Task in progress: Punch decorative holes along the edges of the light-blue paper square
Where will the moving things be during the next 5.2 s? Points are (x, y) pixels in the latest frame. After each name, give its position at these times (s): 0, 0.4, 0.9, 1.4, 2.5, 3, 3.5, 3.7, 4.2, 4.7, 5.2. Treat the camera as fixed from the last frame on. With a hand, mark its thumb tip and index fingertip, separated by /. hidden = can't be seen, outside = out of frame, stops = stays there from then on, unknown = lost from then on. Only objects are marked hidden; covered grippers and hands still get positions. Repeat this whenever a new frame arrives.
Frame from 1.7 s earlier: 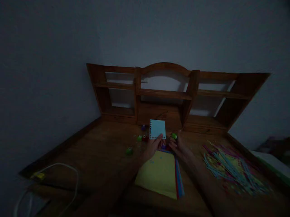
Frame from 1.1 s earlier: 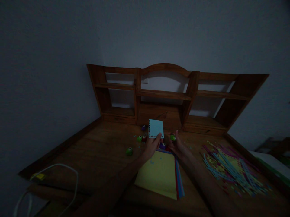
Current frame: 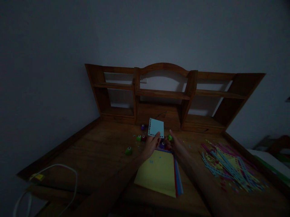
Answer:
green craft punch: (170, 138) (168, 137) (167, 137) (167, 137) (165, 138) (165, 138) (164, 139) stops
right hand: (172, 133)/(166, 140) (170, 134)/(166, 139) (169, 134)/(166, 139) (168, 134)/(166, 140) (168, 135)/(164, 141) (166, 136)/(164, 142) (166, 136)/(164, 143) stops

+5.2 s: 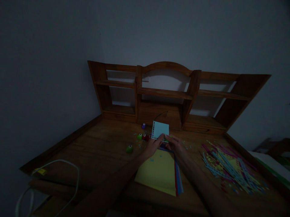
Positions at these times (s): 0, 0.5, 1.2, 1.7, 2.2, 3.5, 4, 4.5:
green craft punch: (165, 140) (167, 139) (166, 139) (166, 138) (165, 139) (175, 135) (177, 137) (178, 138)
right hand: (167, 137)/(166, 140) (168, 135)/(166, 140) (168, 136)/(166, 139) (168, 136)/(165, 138) (168, 136)/(165, 140) (177, 132)/(173, 136) unknown

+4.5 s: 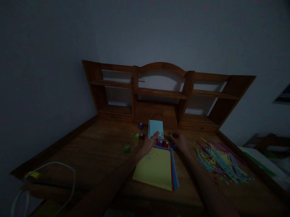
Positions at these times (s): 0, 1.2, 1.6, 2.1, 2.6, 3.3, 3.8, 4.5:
purple craft punch: (174, 146) (174, 146) (174, 146) (174, 146) (174, 145) (168, 133) (166, 134) (164, 135)
right hand: (169, 135)/(171, 136) (170, 138)/(177, 143) (169, 140)/(176, 143) (175, 138)/(179, 141) (172, 141)/(174, 141) (172, 131)/(168, 133) unknown

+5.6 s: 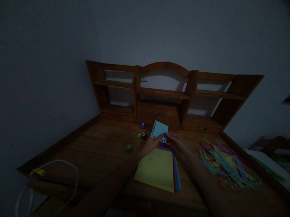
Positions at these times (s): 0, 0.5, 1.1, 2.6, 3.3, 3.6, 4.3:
light-blue paper square: (159, 131) (160, 131) (160, 131) (158, 130) (158, 130) (163, 134) (166, 136)
purple craft punch: (165, 135) (165, 135) (166, 136) hidden (179, 136) (179, 137) (182, 135)
left hand: (162, 135)/(163, 135) (162, 135)/(163, 135) (163, 135)/(164, 134) (160, 132)/(159, 137) (160, 133)/(160, 138) (164, 137)/(163, 141) (166, 139)/(166, 144)

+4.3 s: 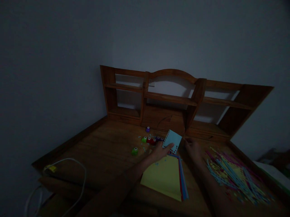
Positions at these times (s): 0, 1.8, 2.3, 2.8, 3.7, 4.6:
light-blue paper square: (172, 142) (186, 166) (149, 123) (156, 128) (163, 135) (165, 137)
purple craft punch: (158, 139) (158, 139) (166, 137) (174, 135) (176, 140) (173, 141)
left hand: (173, 145)/(172, 149) (185, 174)/(182, 177) (153, 125)/(156, 124) (160, 130)/(162, 135) (167, 138)/(166, 137) (168, 141)/(168, 140)

